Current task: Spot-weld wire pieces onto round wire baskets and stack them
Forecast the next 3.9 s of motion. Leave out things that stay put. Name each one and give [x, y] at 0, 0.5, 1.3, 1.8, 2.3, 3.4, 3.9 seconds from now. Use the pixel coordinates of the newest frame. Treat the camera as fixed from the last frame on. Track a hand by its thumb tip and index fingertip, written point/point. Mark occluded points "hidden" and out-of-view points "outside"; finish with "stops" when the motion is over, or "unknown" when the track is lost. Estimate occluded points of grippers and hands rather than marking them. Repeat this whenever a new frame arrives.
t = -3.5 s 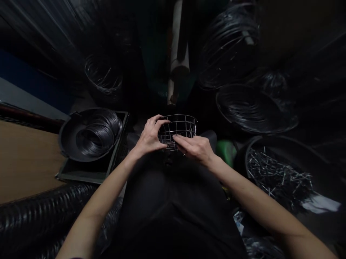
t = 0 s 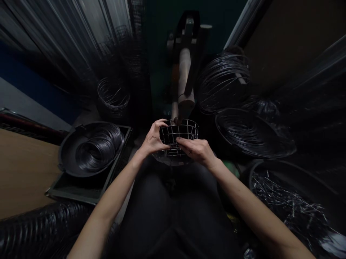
round wire basket: [178, 140] [175, 137] [175, 128] [171, 127] [175, 148] [177, 141] [175, 135]
left hand: [171, 145]/[166, 126] [172, 141]/[165, 118] [175, 131]/[167, 104] [159, 138]/[145, 117] [169, 155]/[170, 138] [173, 145]/[172, 127] [172, 137]/[171, 120]
right hand: [180, 144]/[175, 139] [186, 138]/[187, 137] [190, 124]/[190, 123] [206, 181]/[201, 180] [175, 151]/[174, 149] [182, 144]/[176, 139] [185, 134]/[185, 134]

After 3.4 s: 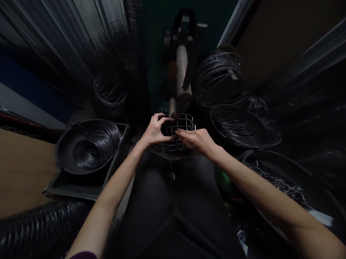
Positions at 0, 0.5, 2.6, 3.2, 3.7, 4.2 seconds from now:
round wire basket: [176, 134] [173, 128] [165, 113] [173, 139] [178, 142] [177, 135]
short wire piece: hidden hidden hidden [208, 168] [179, 145] [178, 135]
left hand: [172, 138]/[171, 121] [171, 131]/[169, 114] [155, 134]/[147, 109] [164, 147]/[154, 124] [172, 150]/[173, 133] [172, 143]/[171, 125]
right hand: [180, 136]/[175, 132] [183, 127]/[183, 127] [254, 172]/[253, 169] [218, 168]/[220, 167] [181, 148]/[179, 142] [183, 140]/[177, 136]

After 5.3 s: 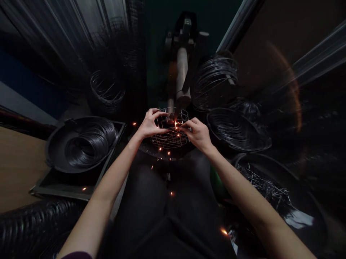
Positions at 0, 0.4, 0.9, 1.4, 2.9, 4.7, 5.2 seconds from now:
round wire basket: [170, 129] [171, 122] [169, 123] [166, 139] [173, 135] hidden hidden
short wire piece: hidden hidden hidden [167, 144] [172, 132] hidden hidden
left hand: [167, 131]/[166, 115] [165, 128]/[160, 105] [156, 134]/[143, 116] [159, 145]/[158, 128] [168, 139]/[168, 123] unknown
right hand: [180, 127]/[181, 128] [194, 125]/[191, 128] [197, 177]/[196, 179] [171, 144]/[169, 144] [178, 136]/[174, 134] [256, 167]/[254, 166] [259, 174]/[256, 172]

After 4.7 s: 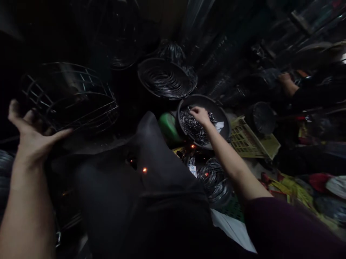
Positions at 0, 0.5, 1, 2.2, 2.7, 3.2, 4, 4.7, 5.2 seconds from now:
round wire basket: hidden hidden hidden [92, 131] [85, 126] [81, 124] [73, 110] [75, 135] [85, 131]
short wire piece: hidden hidden hidden hidden hidden hidden hidden [85, 144] [79, 126]
right hand: [188, 110]/[187, 110] [192, 114]/[190, 113] [189, 128]/[189, 124] [101, 136]/[93, 133] [93, 127]/[87, 124] [92, 118]/[96, 115] [126, 113]/[127, 122] [91, 144]/[97, 140] [99, 132]/[85, 126]

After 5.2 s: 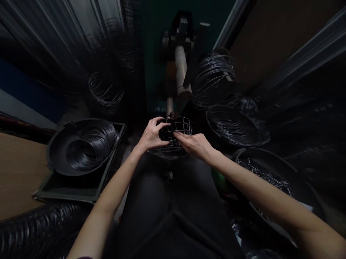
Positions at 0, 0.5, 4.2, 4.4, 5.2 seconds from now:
round wire grid base: hidden hidden hidden [161, 182] [175, 178]
left hand: [168, 141]/[169, 126] [167, 139]/[170, 123] [93, 252]/[93, 236] [131, 182]/[132, 171] [156, 153]/[157, 145]

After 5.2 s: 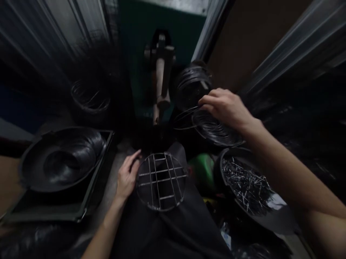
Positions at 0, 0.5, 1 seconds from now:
wire ring with prongs: [194, 118] [163, 166] [164, 176]
left hand: [141, 157]/[143, 148] [138, 160]/[141, 151] [141, 169]/[142, 160]
right hand: [199, 103]/[196, 104] [182, 146]/[177, 138] [181, 159]/[176, 151]

